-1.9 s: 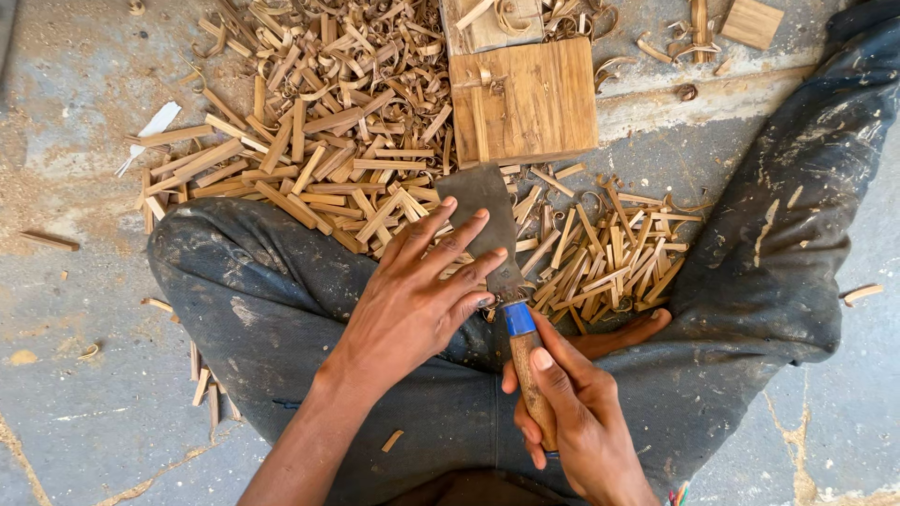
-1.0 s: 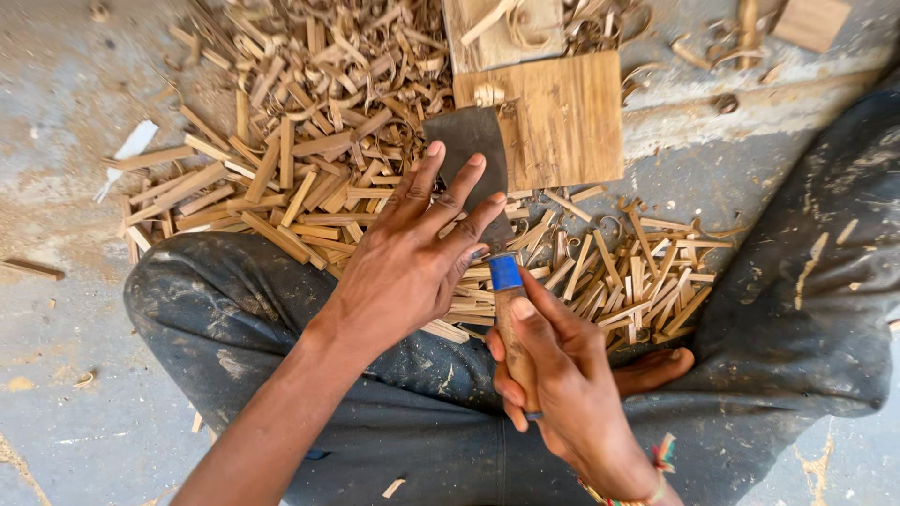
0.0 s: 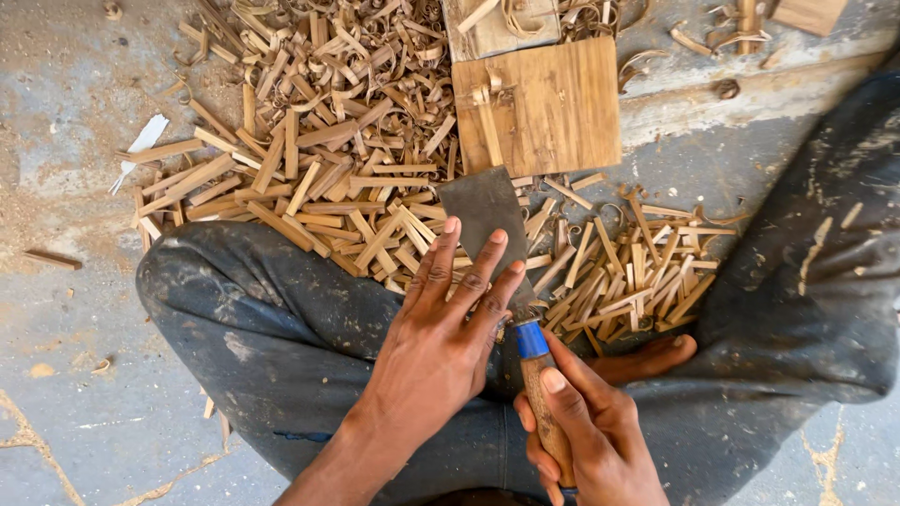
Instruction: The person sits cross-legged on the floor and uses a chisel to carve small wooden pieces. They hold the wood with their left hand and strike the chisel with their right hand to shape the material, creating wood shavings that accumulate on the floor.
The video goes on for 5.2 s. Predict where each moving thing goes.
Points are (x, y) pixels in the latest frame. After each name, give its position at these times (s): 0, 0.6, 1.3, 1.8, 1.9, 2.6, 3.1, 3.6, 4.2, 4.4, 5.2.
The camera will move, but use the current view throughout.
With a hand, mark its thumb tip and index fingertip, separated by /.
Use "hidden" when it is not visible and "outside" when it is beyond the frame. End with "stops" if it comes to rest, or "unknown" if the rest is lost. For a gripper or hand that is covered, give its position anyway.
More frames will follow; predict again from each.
wide-blade chisel with wooden handle and blue collar: (526, 320) (512, 244) (616, 321) (592, 318) (594, 317) (600, 320) (571, 325) (543, 317) stops
thin pale wooden strip: (489, 129) (496, 124) (503, 117) (501, 123) (500, 124) (493, 121) (485, 133) stops
left hand: (502, 320)/(517, 264) (476, 236)/(494, 183) (494, 161)/(481, 155) (488, 165)/(473, 169) (490, 171)/(474, 175) (506, 165)/(495, 146) (497, 168)/(458, 119) (490, 168)/(457, 123) (487, 167)/(457, 126) (487, 170)/(456, 125) (476, 170)/(450, 121)
right hand: (551, 372)/(535, 331) (546, 292)/(512, 272) (639, 386)/(620, 327) (609, 381)/(592, 325) (611, 381)/(596, 326) (616, 385)/(607, 328) (592, 385)/(578, 329) (567, 374)/(549, 321) (565, 374)/(546, 322) (562, 371)/(543, 319) (560, 364)/(544, 316)

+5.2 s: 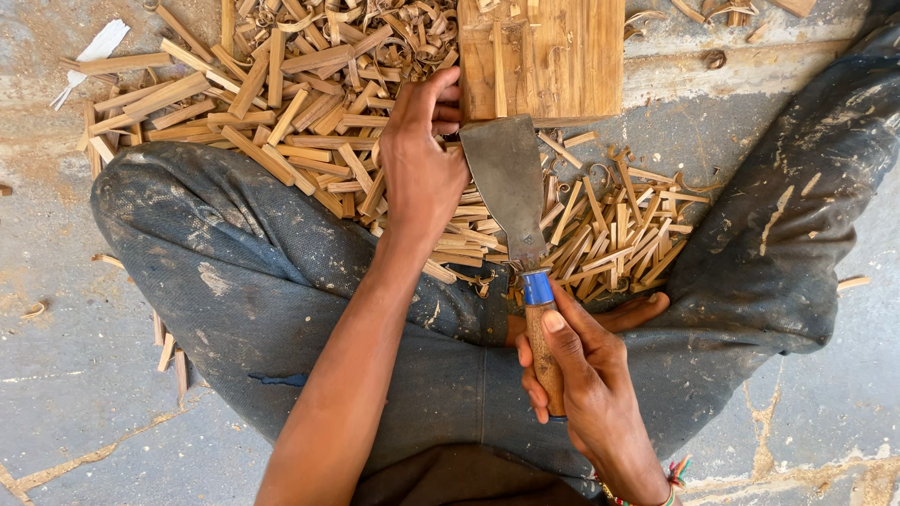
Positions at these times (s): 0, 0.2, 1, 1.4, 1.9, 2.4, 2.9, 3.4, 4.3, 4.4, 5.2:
wide-blade chisel with wooden handle and blue collar: (533, 270) (534, 273) (544, 262) (536, 271) (525, 200) (536, 283) (513, 202) (697, 274) (747, 347) (747, 347) (663, 331)
thin pale wooden strip: (499, 69) (499, 69) (499, 69) (499, 69) (499, 69) (499, 69) (503, 63) (506, 59) (598, 221) (595, 218) (499, 89)
left hand: (476, 125)/(455, 68) (483, 224)/(495, 171) (533, 312)/(528, 238) (527, 309)/(526, 235) (527, 247)/(520, 162) (533, 331)/(522, 242) (511, 242)/(508, 155) (525, 76)/(501, 45) (592, 227)/(601, 202) (589, 229)/(593, 199) (508, 53)/(478, 52)
right hand: (553, 316)/(536, 274) (554, 316)/(534, 277) (568, 297)/(542, 265) (551, 308)/(525, 283) (544, 249)/(525, 220) (556, 327)/(536, 288) (531, 236)/(501, 227) (705, 336)/(668, 294) (731, 388)/(723, 356) (731, 388)/(723, 357) (653, 388)/(661, 340)

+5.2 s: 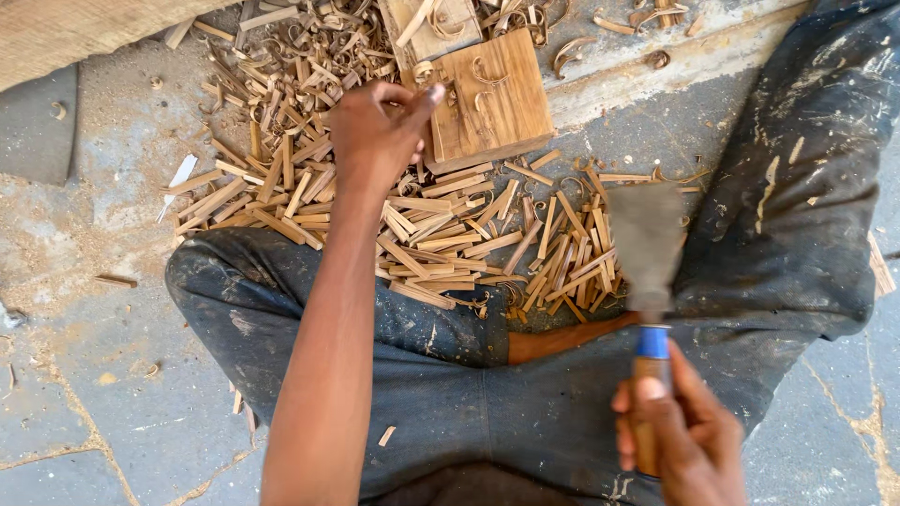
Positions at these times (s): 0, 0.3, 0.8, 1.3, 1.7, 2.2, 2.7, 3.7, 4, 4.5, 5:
wide-blade chisel with wooden handle and blue collar: (652, 323) (510, 298) (472, 266) (460, 200) (635, 273) (742, 362) (740, 358) (765, 347) (763, 347) (747, 341) (754, 356)
flat light-brown wooden strip: (288, 162) (288, 162) (288, 162) (288, 162) (288, 162) (288, 162) (288, 162) (285, 152) (288, 158) (273, 144) (464, 128)
left hand: (432, 100)/(415, 105) (451, 263)/(447, 203) (440, 261)/(450, 214) (432, 199)/(449, 152) (445, 142)/(432, 133) (578, 175)/(559, 116) (357, 170)/(324, 147) (270, 135)/(261, 132) (280, 165)/(280, 149) (280, 137)/(280, 128) (466, 142)/(463, 113)
right hand: (648, 383)/(659, 334) (532, 342)/(517, 305) (490, 304)/(484, 271) (478, 236)/(467, 228) (644, 327)/(639, 286) (754, 414)/(739, 374) (755, 404)/(732, 367) (772, 374)/(743, 355) (778, 375)/(748, 357) (774, 385)/(744, 359) (778, 399)/(741, 365)

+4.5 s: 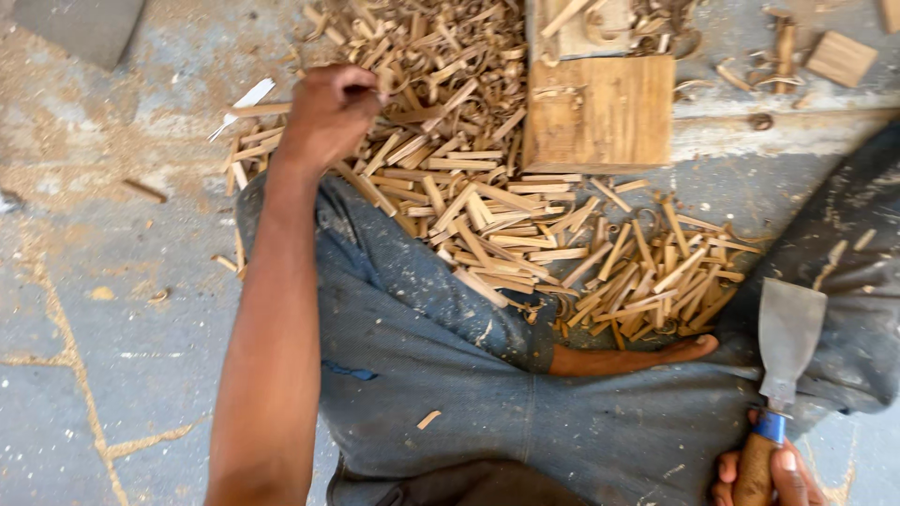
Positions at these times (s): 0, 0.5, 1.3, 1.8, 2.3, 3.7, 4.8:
wide-blade chisel with wooden handle and blue collar: (773, 410) (785, 427) (783, 422) (783, 421) (644, 342) (570, 216) (701, 260)
flat light-brown wooden strip: (377, 101) (582, 135) (561, 124) (570, 129) (576, 103) stops
left hand: (382, 96)/(385, 88) (577, 149)/(581, 120) (552, 111)/(547, 107) (565, 125)/(552, 126) (524, 112)/(519, 116) (557, 234)/(580, 171) (565, 179)/(546, 121)
right hand: (793, 460)/(765, 427) (804, 474)/(768, 433) (782, 467)/(763, 432) (776, 469)/(768, 433) (657, 404)/(647, 352) (586, 247)/(556, 252) (721, 304)/(670, 282)

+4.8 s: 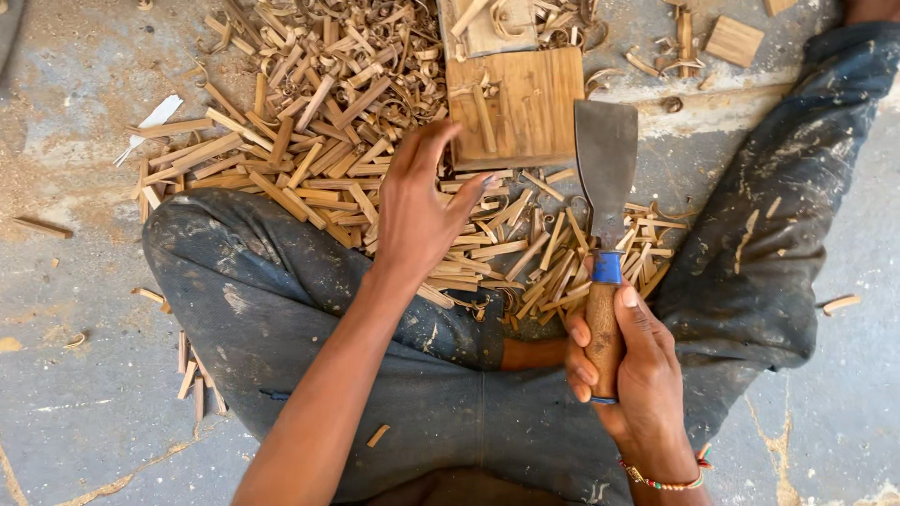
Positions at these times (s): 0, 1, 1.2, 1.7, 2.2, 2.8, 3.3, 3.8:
wide-blade chisel with wooden handle and blue collar: (607, 250) (515, 266) (514, 255) (500, 222) (503, 230) (524, 196) (501, 245) (483, 188)
left hand: (479, 181)/(452, 127) (486, 152)/(448, 102) (488, 151)/(446, 103) (492, 160)/(447, 108) (466, 172)/(432, 127) (425, 168)/(405, 135) (489, 234)/(481, 184) (483, 222)/(482, 155)
right hand: (627, 291)/(584, 273) (542, 293)/(505, 284) (542, 281)/(505, 280) (520, 249)/(488, 247) (523, 256)/(505, 278) (557, 227)/(510, 219) (525, 275)/(497, 271) (505, 221)/(476, 231)

